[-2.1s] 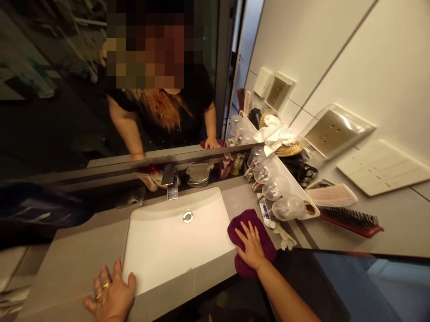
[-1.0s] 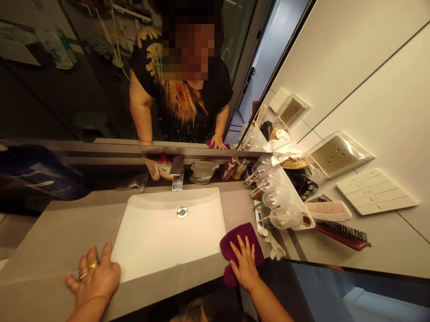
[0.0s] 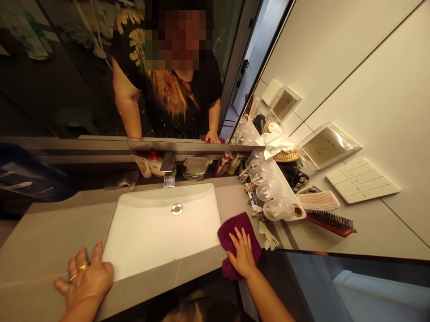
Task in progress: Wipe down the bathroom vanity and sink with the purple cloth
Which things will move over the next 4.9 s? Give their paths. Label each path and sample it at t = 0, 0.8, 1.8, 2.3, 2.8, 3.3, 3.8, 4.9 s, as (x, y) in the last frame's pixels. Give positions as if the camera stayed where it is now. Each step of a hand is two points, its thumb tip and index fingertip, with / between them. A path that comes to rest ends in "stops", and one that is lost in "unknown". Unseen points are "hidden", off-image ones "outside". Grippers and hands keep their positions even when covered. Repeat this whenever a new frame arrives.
purple cloth: (239, 242) (236, 204) (236, 233) (223, 200) (235, 244) (122, 299) (51, 314) (49, 306)
left hand: (103, 258)/(99, 245) (102, 260)/(97, 247) (104, 259)/(98, 246) (103, 261)/(97, 247) (107, 260)/(98, 247) (81, 280)/(83, 261) outside outside
right hand: (232, 250)/(230, 232) (230, 198)/(235, 188) (228, 235)/(228, 218) (214, 192)/(218, 183) (229, 246)/(227, 237) (103, 311)/(107, 291) outside outside

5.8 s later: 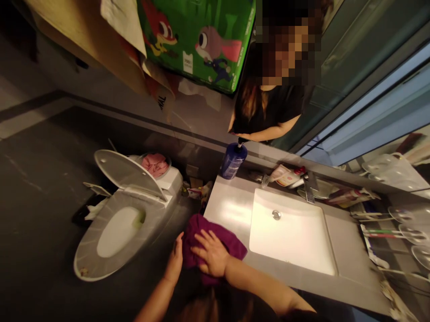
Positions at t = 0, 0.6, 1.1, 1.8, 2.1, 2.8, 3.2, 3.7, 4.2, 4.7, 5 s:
purple cloth: (212, 247) (231, 208) (243, 204) (243, 201) (243, 200) (242, 199) (227, 183) (241, 189) (225, 200) (231, 186) (230, 192)
blue pump bottle: (233, 160) (233, 160) (233, 160) (233, 160) (233, 159) (218, 206) (220, 223) stops
right hand: (200, 264)/(193, 246) (223, 211)/(221, 197) (240, 206)/(236, 195) (237, 195)/(236, 184) (237, 194)/(237, 183) (237, 194)/(236, 183) (215, 178)/(213, 169) (235, 183)/(235, 174) (217, 205)/(213, 192) (223, 181)/(223, 172) (222, 191)/(220, 180)

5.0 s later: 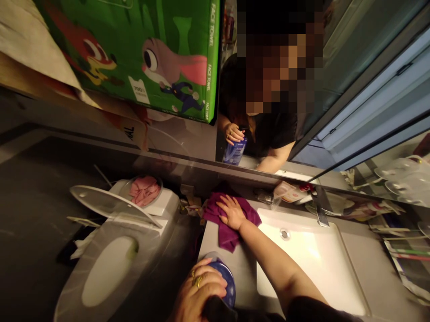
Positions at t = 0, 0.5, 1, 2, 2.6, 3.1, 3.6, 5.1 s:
purple cloth: (230, 217) (231, 219) (241, 221) (284, 218) (323, 249) (327, 255) (326, 272) (409, 187)
blue pump bottle: (217, 282) (218, 279) (227, 237) (239, 186) stops
right hand: (221, 217)/(217, 203) (223, 220)/(219, 205) (239, 213)/(238, 200) (282, 220)/(284, 207) (341, 258)/(336, 246) (333, 254)/(329, 252) (334, 257)/(332, 261) (390, 193)/outside

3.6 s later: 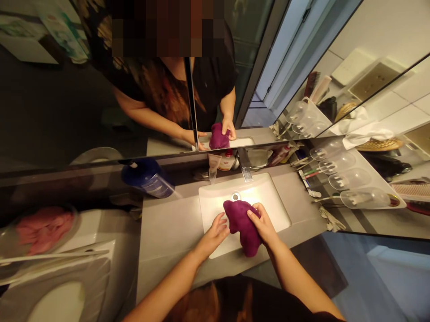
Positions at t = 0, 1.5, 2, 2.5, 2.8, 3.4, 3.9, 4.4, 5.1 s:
purple cloth: (244, 225) (276, 134) (272, 141) (199, 159) (283, 146) (281, 136) (225, 128) (275, 127) (247, 168)
left hand: (229, 227)/(225, 214) (185, 229)/(185, 215) stops
right hand: (247, 211)/(251, 213) (265, 143)/(292, 132) (265, 149)/(275, 139) (200, 170)/(189, 163) (283, 151)/(293, 139) (287, 140)/(307, 124) (218, 149)/(210, 132) (268, 144)/(286, 121) (252, 171)/(246, 160)

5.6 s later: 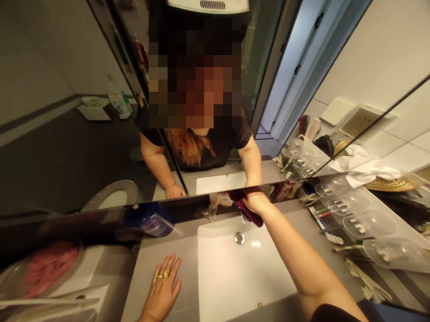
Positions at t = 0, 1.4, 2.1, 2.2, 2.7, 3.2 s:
purple cloth: (248, 207) (217, 226) (259, 224) (266, 222) (293, 223) (311, 247)
right hand: (241, 197)/(240, 201) (208, 226)/(204, 224) (245, 221)/(240, 218) (258, 221)/(252, 218) (281, 226)/(284, 211) (308, 257)/(302, 238)

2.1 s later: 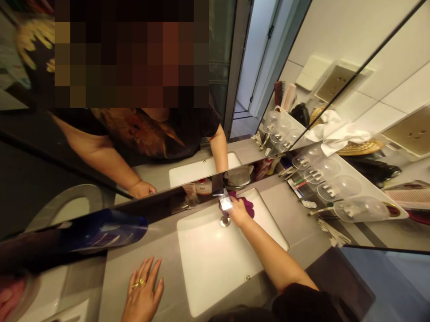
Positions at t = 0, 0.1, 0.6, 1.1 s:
purple cloth: (242, 207) (248, 203) (274, 199) (291, 217)
right hand: (227, 207)/(222, 205) (240, 205)/(235, 202) (263, 204)/(265, 190) (288, 227)/(283, 211)

